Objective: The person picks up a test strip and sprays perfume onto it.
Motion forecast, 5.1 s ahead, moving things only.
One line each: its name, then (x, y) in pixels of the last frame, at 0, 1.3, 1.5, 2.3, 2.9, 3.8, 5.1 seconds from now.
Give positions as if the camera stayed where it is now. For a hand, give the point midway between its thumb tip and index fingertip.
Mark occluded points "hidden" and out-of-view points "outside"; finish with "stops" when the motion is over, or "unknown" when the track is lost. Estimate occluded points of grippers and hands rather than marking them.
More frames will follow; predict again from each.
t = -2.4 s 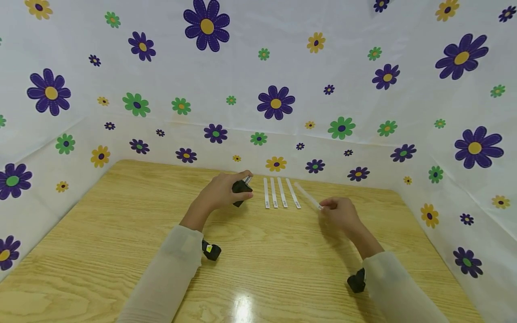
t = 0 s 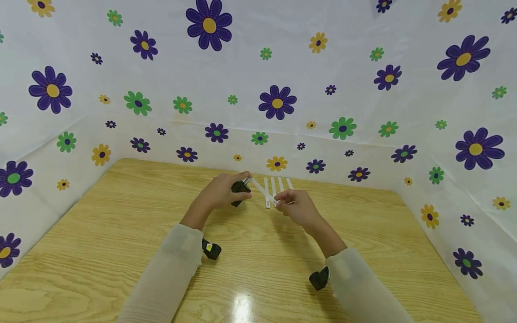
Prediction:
black perfume bottle: (240, 191) (241, 190) (241, 190) (241, 189) (241, 185) (232, 187) (228, 190)
left hand: (254, 185) (255, 183) (254, 184) (255, 182) (256, 179) (247, 181) (238, 186)
right hand: (276, 202) (277, 201) (276, 201) (277, 201) (278, 199) (269, 193) (262, 201)

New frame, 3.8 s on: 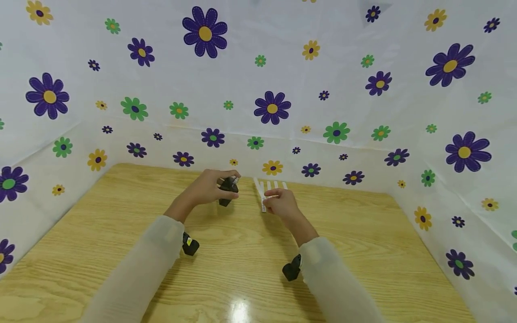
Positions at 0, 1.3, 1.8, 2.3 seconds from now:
black perfume bottle: (229, 190) (224, 194) (223, 195) (219, 197)
left hand: (243, 185) (234, 189) (232, 190) (226, 193)

